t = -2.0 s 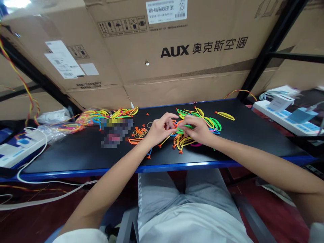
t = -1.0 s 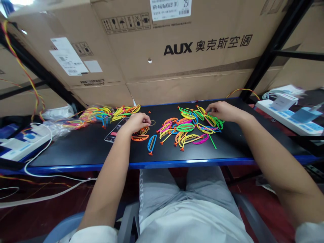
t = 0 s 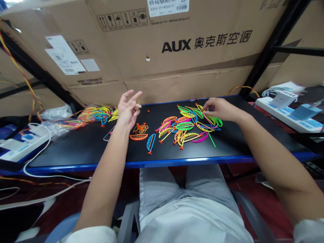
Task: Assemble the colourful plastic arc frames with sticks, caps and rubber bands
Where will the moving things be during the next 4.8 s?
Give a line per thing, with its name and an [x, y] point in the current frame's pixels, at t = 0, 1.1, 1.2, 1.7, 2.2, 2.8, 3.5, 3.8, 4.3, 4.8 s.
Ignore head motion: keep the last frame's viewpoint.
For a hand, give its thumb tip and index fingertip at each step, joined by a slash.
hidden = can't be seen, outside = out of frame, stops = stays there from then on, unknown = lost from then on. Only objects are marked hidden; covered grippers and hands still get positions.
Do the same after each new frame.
yellow plastic arc frame: [207, 115] [200, 114] [201, 113] [180, 125] [180, 123] [181, 121] [182, 120] [185, 118] [189, 112] [189, 112]
thin tan rubber band: [138, 104] [155, 114] [158, 114] [177, 122] [178, 120] [180, 121] [181, 120] [182, 118] hidden hidden
left hand: [139, 100]/[134, 93] [160, 118]/[160, 104] [164, 118]/[164, 105] [185, 129]/[180, 111] [184, 129]/[182, 114] [187, 122]/[185, 128] [183, 120]/[184, 126] [173, 111]/[179, 114] [151, 113]/[150, 116] [146, 124]/[144, 123]
right hand: [202, 115]/[204, 114] [198, 120]/[199, 120] [196, 117]/[198, 117] [181, 129]/[184, 128] [180, 127]/[183, 127] [182, 117]/[185, 118] [183, 115]/[186, 115] [184, 114]/[188, 114] [193, 111]/[194, 113] [195, 111]/[195, 113]

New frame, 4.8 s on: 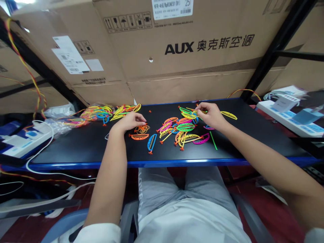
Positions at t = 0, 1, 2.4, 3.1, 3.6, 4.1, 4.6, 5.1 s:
yellow plastic arc frame: [190, 113] [185, 123] [183, 119] [181, 120] [181, 120] [183, 119] [181, 119] [180, 119]
left hand: [147, 124]/[146, 123] [178, 120]/[178, 121] [176, 115]/[172, 118] stops
right hand: [197, 112]/[196, 114] [182, 122]/[186, 122] [186, 118]/[189, 122] [185, 119]/[186, 125] [184, 119]/[187, 125] [183, 120]/[181, 119] [183, 120]/[180, 122] [184, 120]/[180, 123]

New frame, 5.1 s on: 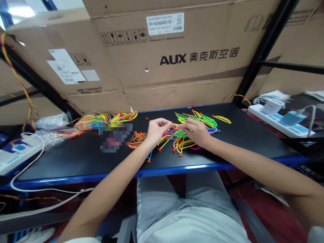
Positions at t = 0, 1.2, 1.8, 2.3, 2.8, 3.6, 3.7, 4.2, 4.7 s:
pink plastic arc frame: [196, 148] [196, 148] [196, 148] [196, 148] [198, 143] [199, 131] [202, 128] [197, 121] [189, 121]
yellow plastic arc frame: [178, 126] [203, 118] [213, 115] hidden hidden hidden hidden hidden hidden
thin tan rubber band: hidden hidden [144, 128] [138, 117] [135, 117] [137, 118] [138, 117] [139, 116] [133, 111]
small orange cap: [172, 124] [194, 112] hidden hidden hidden hidden hidden hidden hidden
left hand: [174, 123]/[171, 125] [143, 133]/[144, 131] [145, 127]/[141, 127] [142, 118]/[137, 116] [140, 121]/[135, 116] [140, 125]/[141, 119] [143, 124]/[143, 117] [145, 122]/[144, 106] [136, 110]/[129, 105]
right hand: [181, 126]/[178, 129] [195, 116]/[197, 115] [210, 122]/[208, 119] [203, 124]/[207, 123] [201, 146]/[202, 142] [197, 129]/[196, 126] [195, 125]/[196, 123] [193, 120]/[190, 117] [189, 122]/[185, 114]

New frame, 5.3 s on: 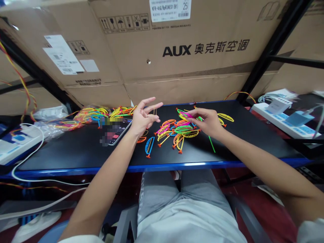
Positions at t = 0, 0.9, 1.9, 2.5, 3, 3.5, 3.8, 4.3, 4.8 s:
pink plastic arc frame: [189, 117] [178, 124] [180, 126] [178, 124] [181, 128] [182, 128] [192, 114] [191, 115] [186, 122]
thin tan rubber band: [154, 111] [176, 120] [179, 125] [178, 124] [180, 125] [180, 125] hidden hidden hidden
left hand: [163, 118]/[156, 100] [184, 133]/[179, 113] [187, 135]/[186, 127] [187, 131]/[183, 134] [185, 127]/[184, 127] [184, 131]/[182, 126] [172, 122]/[171, 122] [147, 127]/[147, 127] [153, 127]/[152, 126]
right hand: [186, 120]/[185, 117] [178, 128]/[183, 129] [180, 127]/[184, 127] [178, 127]/[185, 126] [181, 125]/[188, 124] [179, 128]/[186, 127] [188, 114]/[194, 111] [190, 113]/[185, 111] [186, 119]/[183, 118]

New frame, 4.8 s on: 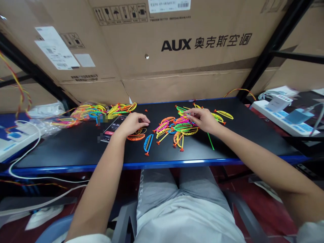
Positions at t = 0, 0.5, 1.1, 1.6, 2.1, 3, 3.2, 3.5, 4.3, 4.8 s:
pink plastic arc frame: [185, 119] [177, 125] [179, 123] [179, 123] [179, 122] [179, 122] [179, 122] [180, 122] [181, 120] [184, 121]
left hand: [152, 124]/[151, 124] [175, 125]/[172, 113] [175, 124]/[171, 115] [175, 122]/[169, 112] [174, 123]/[170, 114] [175, 123]/[169, 115] [175, 123]/[169, 116] [176, 122]/[169, 116] [178, 122]/[170, 121] [178, 122]/[172, 120]
right hand: [185, 117]/[182, 116] [178, 125]/[176, 124] [179, 121]/[180, 122] [179, 121]/[181, 121] [180, 120]/[181, 121] [180, 120]/[180, 121] [180, 119]/[181, 121] [181, 118]/[182, 120] [181, 116]/[184, 118] [177, 123]/[174, 121]

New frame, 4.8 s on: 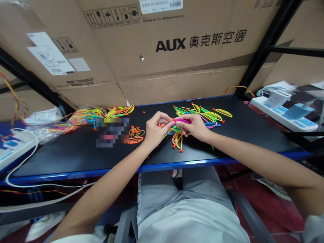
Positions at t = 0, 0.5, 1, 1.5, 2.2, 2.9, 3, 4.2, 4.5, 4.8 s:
pink plastic arc frame: [182, 121] [185, 122] [185, 122] [184, 122] [194, 119] [204, 124] stops
orange plastic arc frame: [134, 140] [134, 140] [134, 140] [134, 140] [134, 140] [134, 140] [134, 140] [134, 140] [141, 140] [141, 140]
left hand: [176, 122]/[169, 121] [176, 123]/[172, 123] [175, 124]/[171, 125] [176, 124]/[169, 123] [153, 118]/[151, 118] [146, 125]/[146, 126] [148, 125]/[148, 126] [136, 133]/[138, 132] [140, 132]/[141, 132] [139, 129]/[139, 131]
right hand: [175, 124]/[172, 122] [175, 124]/[175, 125] [176, 125]/[175, 125] [174, 124]/[175, 126] [189, 119]/[186, 114] [208, 106]/[204, 106] [207, 105]/[203, 105] [203, 100]/[201, 102] stops

